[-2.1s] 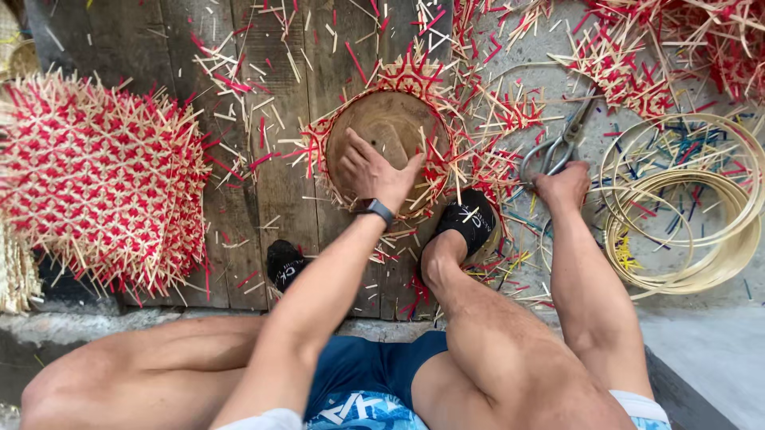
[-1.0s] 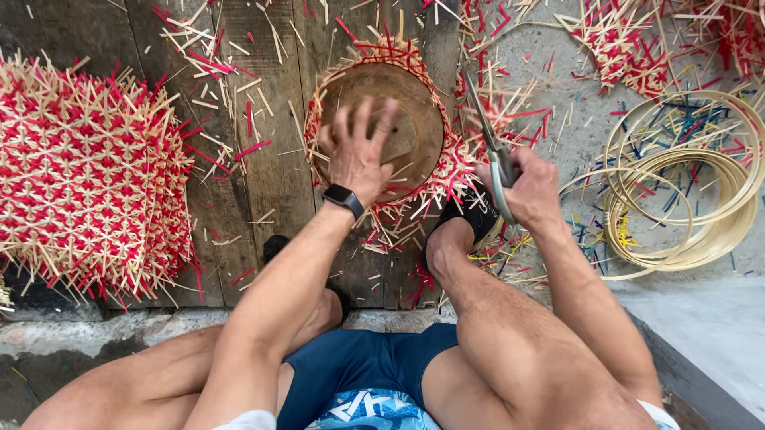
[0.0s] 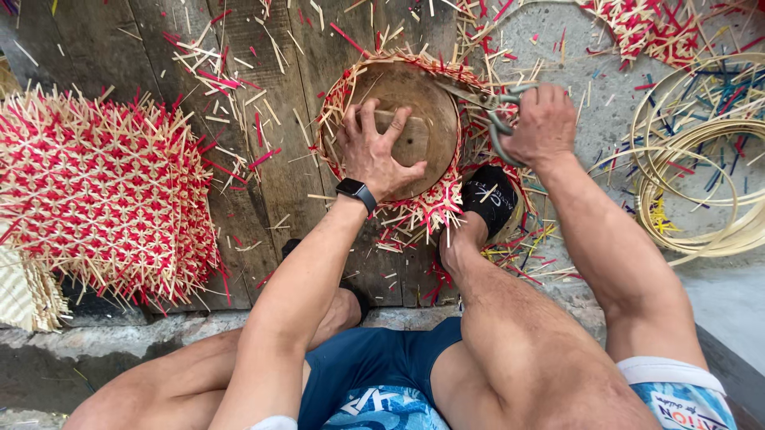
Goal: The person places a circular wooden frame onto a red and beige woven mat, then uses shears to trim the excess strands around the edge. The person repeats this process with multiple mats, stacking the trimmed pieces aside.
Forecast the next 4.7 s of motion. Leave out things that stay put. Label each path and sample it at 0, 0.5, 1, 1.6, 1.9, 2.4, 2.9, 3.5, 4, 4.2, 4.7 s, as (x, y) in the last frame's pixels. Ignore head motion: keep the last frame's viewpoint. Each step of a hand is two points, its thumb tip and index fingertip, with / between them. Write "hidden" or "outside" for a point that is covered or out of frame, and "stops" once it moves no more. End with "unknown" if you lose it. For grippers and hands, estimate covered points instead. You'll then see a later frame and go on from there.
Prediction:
large metal shears: (488, 102) (464, 92) (458, 85) (483, 100) (466, 89) (483, 104) (482, 105) (470, 96) (459, 108) (474, 102) (467, 101)
round wooden disc with block handle: (398, 129) (393, 138) (399, 142) (393, 143) (392, 144) (394, 145) (396, 150) (397, 149) (396, 148) (390, 151) (388, 154)
red and beige woven mat: (400, 136) (393, 145) (397, 142) (391, 140) (387, 139) (388, 140) (391, 144) (391, 143) (391, 141) (387, 143) (388, 146)
left hand: (418, 167)/(409, 110) (400, 187)/(415, 131) (430, 164)/(379, 102) (414, 188)/(409, 110) (409, 187)/(400, 110) (405, 182)/(374, 115) (396, 192)/(394, 121) (398, 193)/(401, 122) (434, 178)/(409, 135) (420, 190)/(411, 143) (406, 206)/(415, 156)
right hand: (493, 116)/(524, 102) (490, 115)/(518, 92) (494, 103)/(516, 88) (506, 96)/(530, 93) (497, 115)/(512, 91) (512, 102)/(522, 96) (504, 111)/(520, 100) (490, 125)/(516, 95) (481, 118)/(514, 100) (501, 102)/(516, 103) (496, 86)/(506, 91)

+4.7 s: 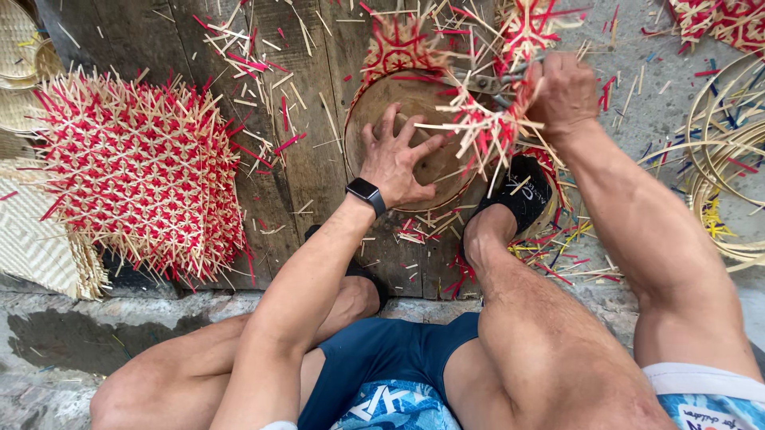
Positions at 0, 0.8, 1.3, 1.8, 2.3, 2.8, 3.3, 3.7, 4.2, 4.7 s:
large metal shears: (500, 84) (479, 82) (467, 83) (717, 46) (664, 41) stops
round wooden disc with block handle: (412, 140) (417, 140) (415, 146) (410, 134) (424, 140) (425, 137) (429, 137) (431, 124) (430, 123) (415, 107)
red and beige woven mat: (412, 131) (419, 135) (415, 146) (410, 134) (424, 140) (425, 137) (429, 137) (431, 124) (430, 123) (415, 107)
left hand: (429, 194)/(441, 142) (439, 175)/(443, 121) (423, 194)/(450, 149) (436, 163)/(418, 105) (415, 67)/(406, 61) (373, 74)/(365, 72) (365, 130)/(360, 126) (403, 183)/(407, 170) (411, 189)/(404, 170) (391, 176)/(378, 151)
right hand: (532, 67)/(543, 73) (530, 63)/(544, 67) (528, 77)/(535, 75) (663, 44)/(722, 29) (485, 133)/(489, 132) (542, 107)/(535, 112) (491, 148)/(492, 148) (490, 151)/(485, 157) (489, 163)/(484, 152) (500, 135)/(515, 111)

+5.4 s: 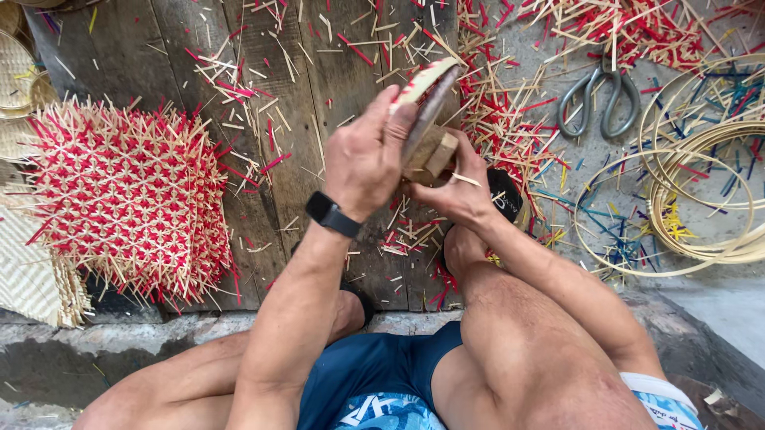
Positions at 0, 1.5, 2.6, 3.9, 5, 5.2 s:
red and beige woven mat: (117, 201) (117, 201) (117, 201) (378, 119) (393, 120) (393, 120)
thin bamboo hoop: (665, 213) (665, 213) (665, 213) (665, 213) (474, 257) (470, 234)
left hand: (399, 111)/(389, 86) (324, 118)/(328, 116) (149, 148)/(142, 131) (373, 219)/(395, 154) (260, 134)/(295, 142) (321, 127)/(351, 153)
right hand: (412, 186)/(435, 138) (456, 131)/(445, 117) (487, 122)/(470, 124) (530, 144)/(542, 137) outside/(750, 260) (646, 114)/(610, 164)

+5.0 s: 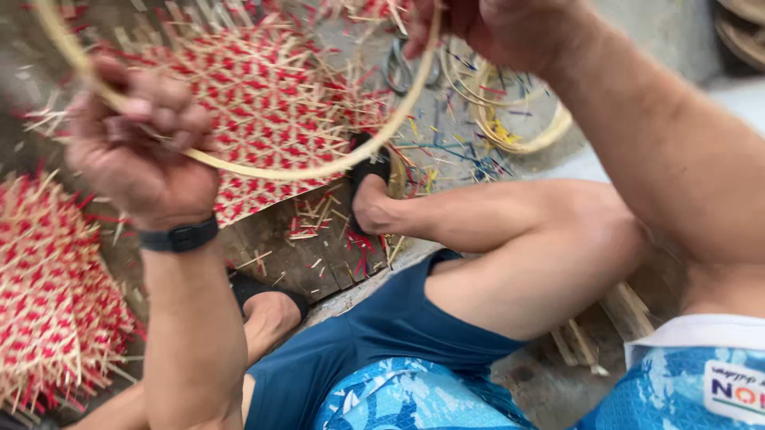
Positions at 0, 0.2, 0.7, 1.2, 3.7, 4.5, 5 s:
red and beige woven mat: (245, 113) (245, 113) (245, 113) (245, 113) (239, 104) (234, 107) (256, 135)
thin bamboo hoop: (239, 36) (298, 99) (247, 99) (229, 103) (244, 113) (229, 106) (253, 143)
left hand: (76, 76)/(109, 68) (143, 74)/(180, 91) (89, 70)/(108, 107) (151, 124)/(141, 120) unknown
right hand: outside/(431, 26) outside/(363, 30) outside/(334, 41) (295, 65)/(297, 59) (236, 132)/(223, 93) outside (397, 91)/(410, 73)

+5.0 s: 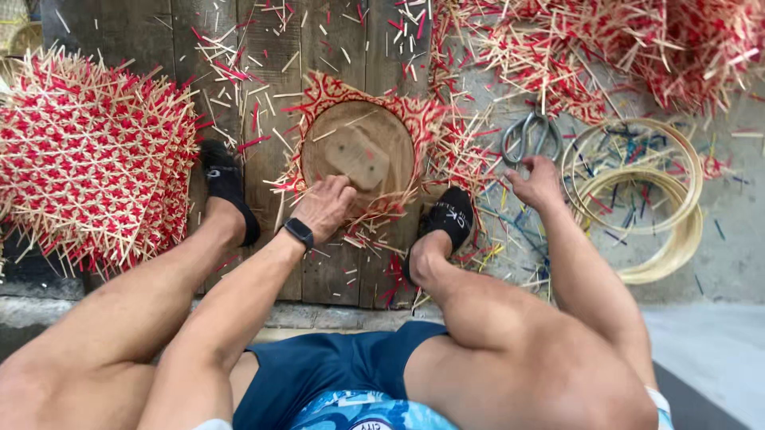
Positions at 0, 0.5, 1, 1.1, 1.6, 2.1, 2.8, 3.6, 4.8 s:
large metal shears: (538, 117) (529, 144) (457, 174) (452, 165) (460, 143) (459, 133) (443, 127) (438, 122) (416, 127)
round wooden disc with block handle: (357, 156) (359, 151) (378, 146) (379, 148) (381, 151) (381, 157) (375, 155) (373, 163) (371, 173)
red and beige woven mat: (363, 149) (363, 145) (384, 142) (384, 143) (381, 149) (379, 155) (372, 153) (369, 161) (369, 171)
thin bamboo hoop: (357, 156) (359, 151) (378, 146) (379, 148) (381, 151) (381, 157) (375, 155) (373, 163) (371, 173)
left hand: (352, 215)/(358, 189) (387, 191)/(364, 121) (415, 172)/(387, 118) (416, 175)/(389, 121) (409, 185)/(397, 131) (398, 202)/(404, 149) (392, 190)/(369, 127) (371, 205)/(384, 137) (352, 211)/(395, 163)
right hand: (506, 167)/(527, 156) (512, 187)/(521, 180) (451, 201)/(475, 196) (450, 189)/(473, 188) (478, 163)/(489, 154) (459, 155)/(488, 143) (463, 147)/(474, 141) (448, 153)/(479, 128) (441, 153)/(460, 138)

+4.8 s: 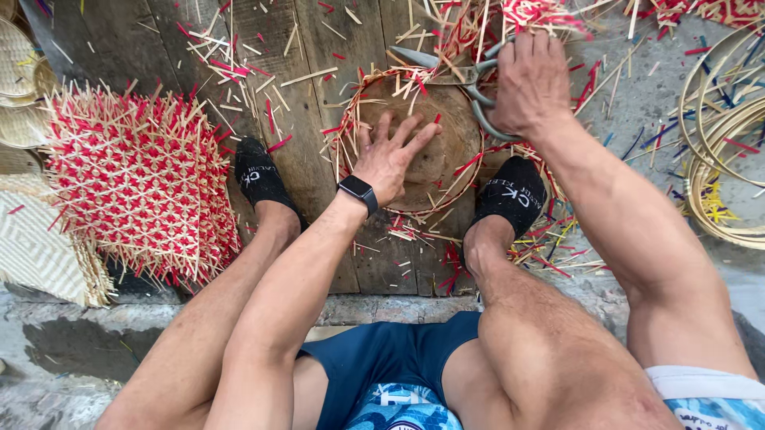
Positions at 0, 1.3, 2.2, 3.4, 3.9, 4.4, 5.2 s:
large metal shears: (461, 74) (482, 74) (461, 93) (495, 81) (570, 138) (720, 45) (608, 79)
round wooden disc with block handle: (411, 143) (414, 143) (413, 153) (410, 162) (407, 168) (410, 169) (423, 168)
red and beige woven mat: (409, 141) (414, 143) (413, 153) (410, 162) (407, 168) (410, 169) (423, 168)
thin bamboo hoop: (411, 143) (414, 143) (413, 153) (410, 162) (407, 168) (410, 169) (423, 168)
left hand: (396, 190)/(438, 127) (440, 165)/(384, 106) (411, 195)/(443, 127) (399, 213)/(450, 160) (423, 209)/(450, 160) (396, 129)/(386, 95) (427, 92)/(414, 83)
right hand: (501, 95)/(527, 70) (515, 99)/(540, 69) (509, 109)/(523, 78) (540, 92)/(554, 87) (573, 172)/(597, 160) (650, 54)/(681, 42) (476, 153)/(483, 149)

